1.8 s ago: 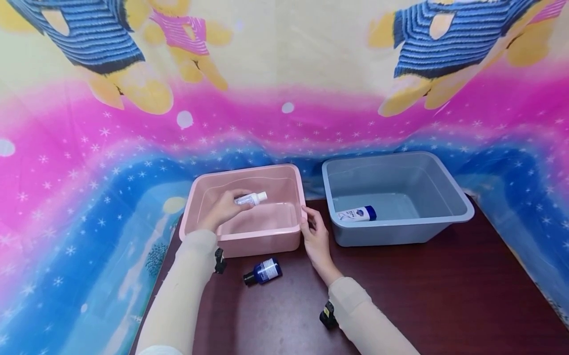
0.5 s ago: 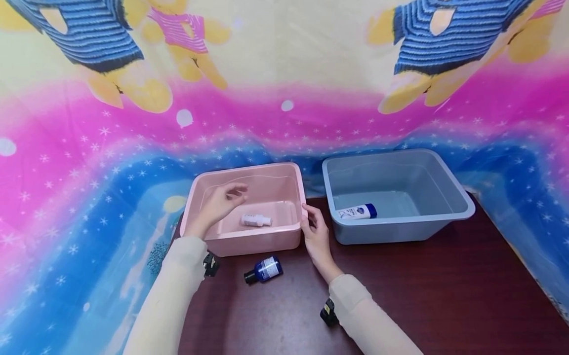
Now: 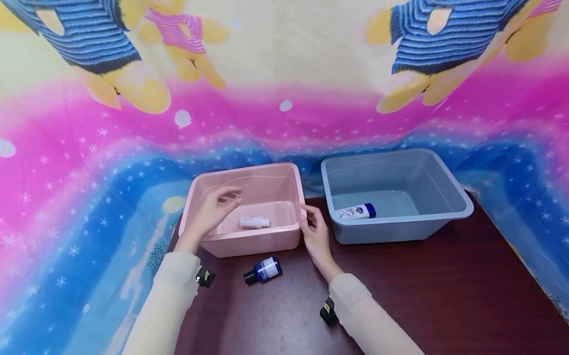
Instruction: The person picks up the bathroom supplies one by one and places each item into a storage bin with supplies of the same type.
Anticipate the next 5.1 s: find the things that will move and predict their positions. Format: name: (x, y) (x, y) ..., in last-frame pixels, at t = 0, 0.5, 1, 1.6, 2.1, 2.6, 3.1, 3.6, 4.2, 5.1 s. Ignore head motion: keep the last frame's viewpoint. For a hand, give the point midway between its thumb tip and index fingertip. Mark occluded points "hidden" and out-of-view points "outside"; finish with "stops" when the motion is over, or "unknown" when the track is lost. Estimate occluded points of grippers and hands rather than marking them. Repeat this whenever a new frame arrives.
left hand: (243, 195) (242, 203) (243, 217) (251, 242) (257, 256) (261, 267) (267, 271) (267, 269) (270, 269) (273, 266)

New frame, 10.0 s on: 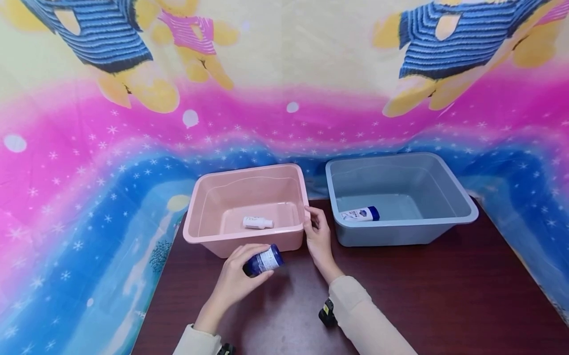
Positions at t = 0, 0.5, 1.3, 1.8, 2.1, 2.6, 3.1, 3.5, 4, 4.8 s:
dark blue bottle with black cap: (261, 261) (258, 259) (253, 245) (247, 233) (245, 225) (244, 223) (243, 216) (241, 208) (241, 202) (242, 199)
left hand: (274, 260) (271, 258) (264, 242) (257, 231) (255, 223) (254, 219) (252, 214) (251, 206) (250, 200) (252, 198)

